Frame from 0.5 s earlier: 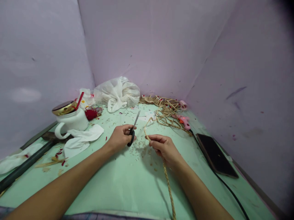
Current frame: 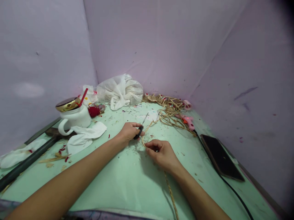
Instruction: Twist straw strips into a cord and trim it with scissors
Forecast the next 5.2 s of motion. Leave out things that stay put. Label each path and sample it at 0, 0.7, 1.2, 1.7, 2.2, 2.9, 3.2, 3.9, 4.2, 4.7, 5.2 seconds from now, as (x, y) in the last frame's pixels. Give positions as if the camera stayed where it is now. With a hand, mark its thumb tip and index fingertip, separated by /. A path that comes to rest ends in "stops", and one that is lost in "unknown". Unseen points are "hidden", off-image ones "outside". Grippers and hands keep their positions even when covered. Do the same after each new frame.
black-handled scissors: (141, 127) (138, 122) (138, 137) (138, 136) (138, 133) (137, 131) (137, 131) (137, 132) (135, 126) (137, 128) (138, 129)
twisted straw cord: (145, 145) (148, 141) (157, 137) (157, 136) (157, 135) (157, 134) (156, 134) (156, 135) (156, 133) (161, 129) (163, 134)
left hand: (146, 133)/(144, 128) (143, 129)/(140, 122) (129, 143)/(139, 137) (129, 141)/(137, 137) (128, 140)/(136, 138) (127, 137)/(137, 128) (128, 138)/(138, 129) (128, 138)/(138, 131) (131, 135)/(136, 132) (141, 139)/(140, 132) (139, 140)/(140, 134)
right hand: (147, 150)/(144, 148) (147, 146)/(144, 143) (153, 139)/(151, 136) (154, 138)/(152, 134) (155, 138)/(152, 132) (155, 140)/(153, 127) (155, 140)/(153, 128) (154, 140)/(153, 128) (155, 139)/(152, 130) (161, 131)/(158, 130) (161, 135)/(158, 130)

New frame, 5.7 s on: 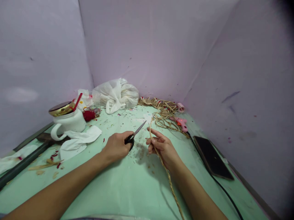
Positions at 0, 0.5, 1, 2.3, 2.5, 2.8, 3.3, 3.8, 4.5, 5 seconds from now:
black-handled scissors: (134, 134) (136, 138) (137, 139) (138, 131) (127, 123) (130, 123) (137, 138) (136, 140) (135, 144) (135, 144)
twisted straw cord: (152, 138) (151, 142) (150, 144) (135, 154) (139, 150) (139, 147) (148, 140) (146, 141) (148, 146) (149, 146)
left hand: (130, 143)/(134, 140) (127, 145)/(137, 134) (127, 144)/(138, 134) (140, 137)/(142, 133) (135, 132)/(132, 122) (138, 133)/(133, 124) (130, 147)/(137, 136) (127, 148)/(137, 138) (124, 147)/(137, 142) (123, 146)/(136, 143)
right hand: (151, 139)/(148, 129) (150, 141)/(146, 136) (148, 142)/(141, 140) (136, 157)/(134, 159) (139, 154)/(137, 156) (139, 148)/(137, 148) (149, 140)/(148, 140) (148, 145)/(145, 141) (151, 149)/(147, 147) (153, 149)/(149, 147)

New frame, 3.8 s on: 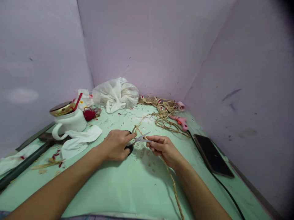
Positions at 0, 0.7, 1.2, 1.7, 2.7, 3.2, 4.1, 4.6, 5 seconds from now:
black-handled scissors: (136, 139) (136, 143) (135, 143) (129, 129) (133, 131) (131, 129) (130, 129) (115, 113) (121, 120)
twisted straw cord: (147, 140) (149, 145) (149, 145) (148, 145) (139, 151) (143, 144) (139, 151) (139, 145) (141, 145)
left hand: (127, 147)/(137, 137) (125, 146)/(137, 140) (123, 144)/(137, 142) (136, 137)/(133, 130) (141, 139)/(137, 130) (138, 136)/(134, 129) (134, 132)/(135, 129) (122, 118)/(122, 111) (128, 126)/(124, 119)
right hand: (148, 144)/(145, 139) (152, 148)/(148, 145) (153, 148)/(150, 145) (151, 149)/(148, 145) (142, 156)/(139, 154) (143, 147)/(140, 146) (141, 159)/(133, 146) (141, 154)/(136, 146) (145, 158)/(139, 152)

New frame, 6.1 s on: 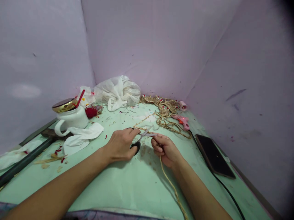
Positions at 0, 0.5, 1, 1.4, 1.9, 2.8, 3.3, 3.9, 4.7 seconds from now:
black-handled scissors: (140, 137) (140, 135) (139, 135) (137, 130) (139, 138) (139, 140) (139, 137) (139, 139) (128, 132)
twisted straw cord: (152, 136) (151, 137) (150, 135) (150, 136) (150, 139) (151, 142) (150, 141) stops
left hand: (135, 144)/(139, 133) (133, 144)/(140, 134) (130, 142)/(139, 138) (132, 140)/(136, 136) (131, 145)/(140, 135) (130, 148)/(141, 136) (129, 145)/(139, 141) (129, 147)/(140, 136) (134, 132)/(133, 132)
right hand: (153, 136)/(150, 136) (151, 137)/(148, 137) (151, 136)/(148, 138) (152, 141)/(148, 133) (150, 139)/(149, 137) (151, 145)/(149, 132) (152, 142)/(150, 132) (150, 144)/(149, 138) (151, 147)/(150, 141)

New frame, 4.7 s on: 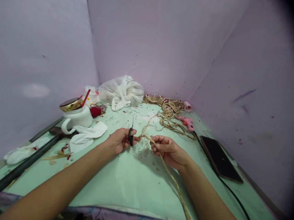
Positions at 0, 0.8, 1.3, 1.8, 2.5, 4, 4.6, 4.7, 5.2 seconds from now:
black-handled scissors: (131, 131) (131, 125) (131, 123) (133, 123) (142, 138) (135, 129) (132, 123) (132, 124) (140, 135)
twisted straw cord: (151, 141) (142, 153) (142, 142) (148, 137) (155, 138) (145, 143) (149, 137) (153, 134) (157, 132)
left hand: (137, 132)/(136, 132) (138, 132)/(135, 125) (138, 128)/(133, 121) (139, 128)/(136, 126) (137, 146)/(144, 135) (141, 134)/(139, 129) (139, 128)/(135, 123) (138, 131)/(136, 126) (132, 142)/(139, 134)
right hand: (155, 147)/(153, 142) (147, 159)/(145, 159) (143, 146)/(142, 145) (150, 141)/(148, 138) (155, 139)/(152, 136) (148, 146)/(145, 145) (148, 143)/(144, 141) (151, 140)/(148, 136) (156, 136)/(153, 132)

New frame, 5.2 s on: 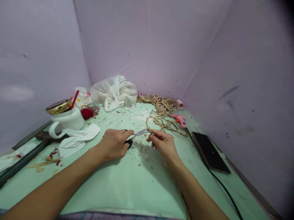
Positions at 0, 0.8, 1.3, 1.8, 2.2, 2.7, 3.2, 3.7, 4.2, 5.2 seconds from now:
black-handled scissors: (134, 135) (134, 132) (134, 133) (131, 128) (136, 136) (136, 137) (135, 137) (132, 132) (125, 122) (123, 117)
twisted straw cord: (150, 131) (150, 131) (144, 139) (145, 136) (148, 135) (146, 135) (146, 136) (143, 136) (137, 141) (134, 145)
left hand: (126, 143)/(133, 134) (125, 140)/(134, 136) (127, 141)/(134, 136) (127, 137)/(130, 130) (131, 145)/(135, 134) (129, 147)/(136, 135) (126, 145)/(135, 135) (131, 140)/(135, 135) (127, 127)/(130, 122) (129, 123)/(124, 116)
right hand: (149, 135)/(147, 131) (150, 135)/(147, 132) (145, 143)/(140, 139) (146, 136)/(144, 138) (148, 135)/(145, 136) (146, 137)/(142, 135) (147, 139)/(143, 137) (145, 137)/(145, 137) (140, 144)/(139, 144) (134, 152)/(133, 150)

